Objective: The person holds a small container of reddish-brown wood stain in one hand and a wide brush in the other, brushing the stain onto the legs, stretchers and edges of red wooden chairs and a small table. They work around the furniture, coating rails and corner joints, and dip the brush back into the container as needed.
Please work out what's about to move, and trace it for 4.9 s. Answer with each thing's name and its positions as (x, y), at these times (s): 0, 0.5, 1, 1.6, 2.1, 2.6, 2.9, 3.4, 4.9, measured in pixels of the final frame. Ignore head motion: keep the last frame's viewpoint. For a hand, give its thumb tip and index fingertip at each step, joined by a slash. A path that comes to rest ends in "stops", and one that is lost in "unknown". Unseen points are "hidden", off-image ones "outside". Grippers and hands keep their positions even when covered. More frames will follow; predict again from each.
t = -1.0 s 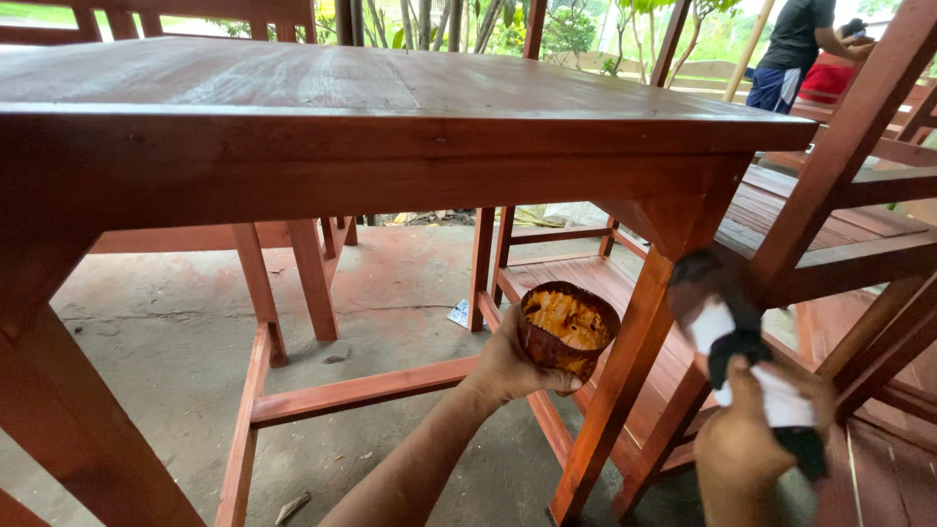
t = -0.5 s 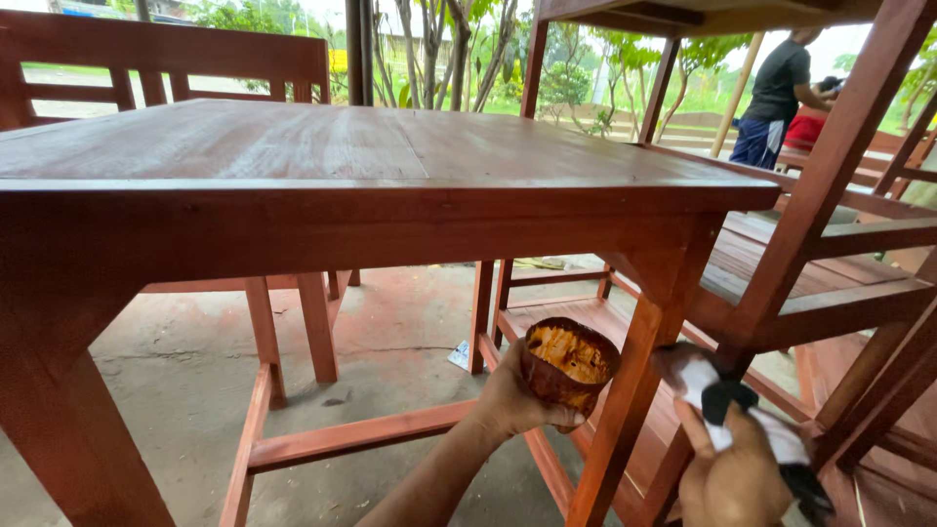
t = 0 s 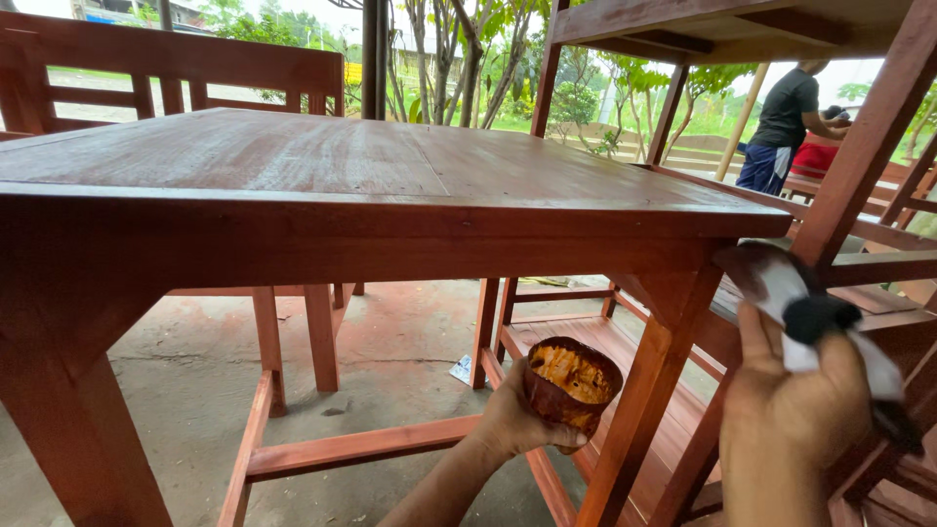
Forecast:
small container of wood stain: (572, 385) (554, 376) (514, 373) (387, 376) (376, 377) (424, 375) (452, 374) (480, 379) (500, 385)
black and white cloth-wrapped brush: (813, 325) (726, 344) (673, 350) (389, 368) (101, 401) (259, 378) (513, 362) (713, 343) (690, 372)
left hand: (581, 439)/(548, 363) (566, 428)/(526, 349) (527, 425)/(494, 349) (416, 384)/(397, 367) (330, 394)/(337, 384) (352, 372)/(371, 364) (408, 363)/(448, 356) (500, 431)/(452, 362) (517, 438)/(473, 372)
right hand: (824, 324)/(829, 312) (729, 353)/(754, 355) (669, 354)/(703, 372) (357, 378)/(386, 389) (38, 421)/(47, 420) (238, 407)/(259, 390) (496, 374)/(523, 376) (715, 367)/(729, 366) (677, 392)/(708, 400)

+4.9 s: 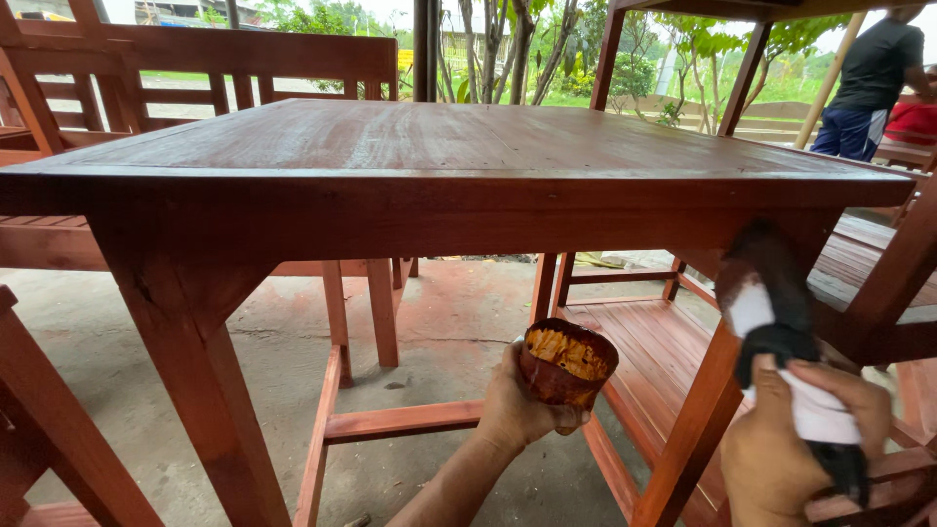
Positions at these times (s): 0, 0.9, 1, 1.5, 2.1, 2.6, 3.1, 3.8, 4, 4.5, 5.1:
small container of wood stain: (567, 363) (559, 370) (550, 368) (555, 366) (545, 384) (535, 407) (528, 423) (501, 427) (483, 428) (479, 435) (485, 441)
black and white cloth-wrapped brush: (783, 351) (728, 354) (731, 363) (720, 363) (652, 488) outside outside (575, 494) (564, 466) (565, 466) (593, 495)
left hand: (586, 415)/(538, 350) (582, 417)/(533, 354) (572, 414)/(527, 354) (515, 350)/(551, 346) (564, 429)/(527, 373) (558, 457)/(507, 400) (552, 469)/(496, 413) (525, 466)/(472, 419) (508, 468)/(458, 430) (503, 476)/(452, 436) (507, 482)/(451, 439)
right hand: (767, 373)/(805, 382) (716, 401)/(698, 393) (719, 404)/(702, 395) (700, 401)/(690, 390) (634, 518)/(631, 510) outside outside (562, 507)/(564, 513) (552, 473)/(553, 477) (555, 473)/(555, 473) (575, 476)/(583, 486)

